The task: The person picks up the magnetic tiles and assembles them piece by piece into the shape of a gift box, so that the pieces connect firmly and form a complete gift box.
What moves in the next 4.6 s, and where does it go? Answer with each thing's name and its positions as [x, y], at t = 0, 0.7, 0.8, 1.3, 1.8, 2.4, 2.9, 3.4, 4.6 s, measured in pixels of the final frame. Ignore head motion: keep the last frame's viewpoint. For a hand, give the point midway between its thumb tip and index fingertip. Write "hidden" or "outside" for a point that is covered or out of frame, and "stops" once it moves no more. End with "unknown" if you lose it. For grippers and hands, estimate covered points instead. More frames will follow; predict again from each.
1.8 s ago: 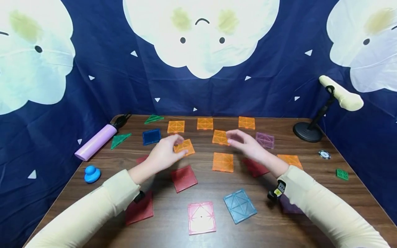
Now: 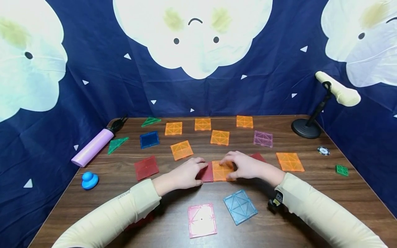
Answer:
orange square magnetic tile: [220, 138] [219, 138] [220, 138] [222, 147] [221, 152] stops
orange square magnetic tile: [182, 150] [182, 150] [182, 150] [182, 150] [182, 150] [183, 150] [193, 150] [200, 152] [202, 151]
left hand: [201, 174] [202, 175] [202, 175] [202, 175] [203, 175] [182, 156] [188, 157] [195, 160] [207, 173]
right hand: [217, 170] [215, 142] [215, 142] [217, 152] [217, 156] [216, 169] [216, 171] [216, 171] [248, 167]

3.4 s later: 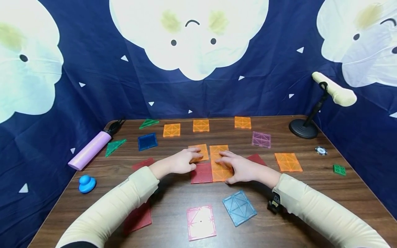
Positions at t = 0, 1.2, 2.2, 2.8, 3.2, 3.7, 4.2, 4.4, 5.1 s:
red square magnetic tile: [255, 160] [253, 165] [237, 152] stops
orange square magnetic tile: [288, 162] [288, 162] [288, 162] [285, 161] [280, 164] [253, 171] [244, 169] stops
left hand: [194, 161] [206, 174] [206, 174] [206, 174] [206, 174] [206, 174] [206, 173] [204, 171] [146, 175]
right hand: [215, 172] [247, 168] [230, 153] [271, 162] [273, 169] [246, 175] [236, 174] [234, 174] [232, 172]

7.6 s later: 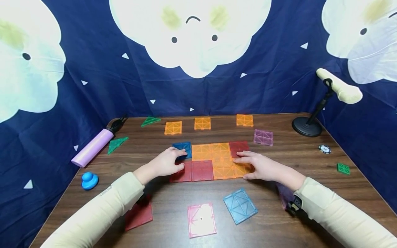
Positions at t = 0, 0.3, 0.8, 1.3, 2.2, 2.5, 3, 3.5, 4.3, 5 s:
orange square magnetic tile: [203, 123] [203, 123] [203, 123] [203, 123] [202, 123] [205, 127] [214, 134] [217, 137] stops
left hand: [180, 160] [180, 161] [181, 162] [185, 171] stops
right hand: [234, 170] [234, 170] [234, 170] [227, 158] [202, 132] [206, 135] [216, 143] [220, 146] [203, 128] [179, 135]

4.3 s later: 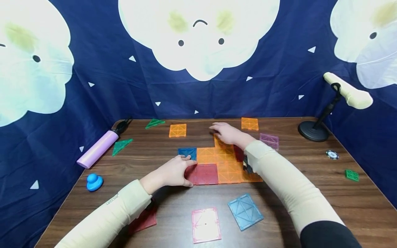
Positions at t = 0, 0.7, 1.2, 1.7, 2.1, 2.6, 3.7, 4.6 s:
orange square magnetic tile: [177, 130] [177, 130] [187, 135] [199, 139] [206, 141] stops
blue square magnetic tile: [246, 211] [246, 211] [246, 211] [246, 211] [246, 211] hidden [241, 206] [233, 197]
left hand: [190, 174] [190, 174] [190, 174] [190, 174] [190, 174] [191, 174] [234, 213] [220, 215]
right hand: [208, 130] [184, 137] [192, 139] [204, 142] [210, 146] [237, 170] stops

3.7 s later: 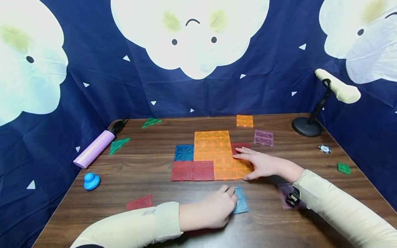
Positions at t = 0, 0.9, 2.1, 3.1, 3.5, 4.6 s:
orange square magnetic tile: [245, 169] [245, 169] [245, 169] [245, 168] [245, 166] [238, 163]
blue square magnetic tile: [236, 201] [228, 192] [228, 192] [228, 193] [228, 187] [229, 174]
red square magnetic tile: [200, 231] [200, 231] [205, 192] [213, 197] [210, 188] hidden
left hand: [229, 207] [215, 210] [198, 199] [216, 192] [216, 189] [216, 178]
right hand: [234, 168] [234, 168] [234, 168] [249, 151] [247, 148] [231, 148]

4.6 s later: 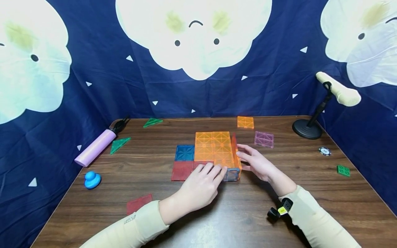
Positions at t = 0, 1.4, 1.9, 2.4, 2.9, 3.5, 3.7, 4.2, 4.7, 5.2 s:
red square magnetic tile: [203, 164] [203, 164] [203, 164] [203, 164] [203, 164] [203, 165] [201, 164] [198, 161] [200, 156] [199, 156]
orange square magnetic tile: [225, 164] [225, 164] [225, 164] [225, 164] [225, 164] [223, 163] [222, 164] [214, 170] [201, 170] [200, 171]
orange square magnetic tile: [223, 152] [223, 152] [223, 152] [223, 152] [223, 152] [223, 152] [224, 152] [226, 157] [222, 168] [222, 168]
orange square magnetic tile: [204, 153] [204, 153] [204, 153] [204, 153] [204, 153] [204, 152] [204, 151] [210, 150] [218, 155] [218, 155]
red square magnetic tile: [234, 145] [234, 145] [235, 145] [234, 145] [234, 145] [234, 145] [234, 146] [236, 163] [225, 179] [225, 179]
orange square magnetic tile: [239, 163] [239, 163] [239, 163] [239, 163] [239, 163] [239, 163] [236, 164] [220, 179] [201, 180] [200, 181]
red square magnetic tile: [182, 171] [182, 170] [183, 169] [189, 165] [192, 163] [192, 163] [190, 161] [190, 149] [198, 142] [198, 142]
blue square magnetic tile: [185, 153] [185, 153] [185, 150] [190, 146] [193, 144] [193, 144] [194, 142] [204, 138] [218, 140] [218, 140]
orange square magnetic tile: [221, 138] [221, 138] [221, 138] [221, 138] [221, 138] [221, 138] [224, 138] [236, 147] [243, 165] [244, 171]
orange square magnetic tile: [204, 138] [204, 138] [204, 138] [204, 138] [204, 138] [204, 138] [206, 137] [222, 140] [238, 153] [238, 153]
blue square magnetic tile: [229, 175] [227, 174] [227, 174] [227, 174] [227, 174] [227, 174] [224, 175] [203, 179] [188, 166] [187, 167]
red square magnetic tile: hidden [203, 176] [203, 176] [203, 176] [203, 176] [203, 176] [200, 174] [188, 164] [188, 147] [187, 147]
left hand: [217, 178] [168, 157] [168, 153] [181, 153] [184, 157] [187, 166] [184, 163] [175, 150] [180, 139] [180, 152]
right hand: [232, 149] [232, 149] [232, 149] [232, 149] [233, 148] [230, 136] [231, 138] [240, 157] [235, 176] [246, 153]

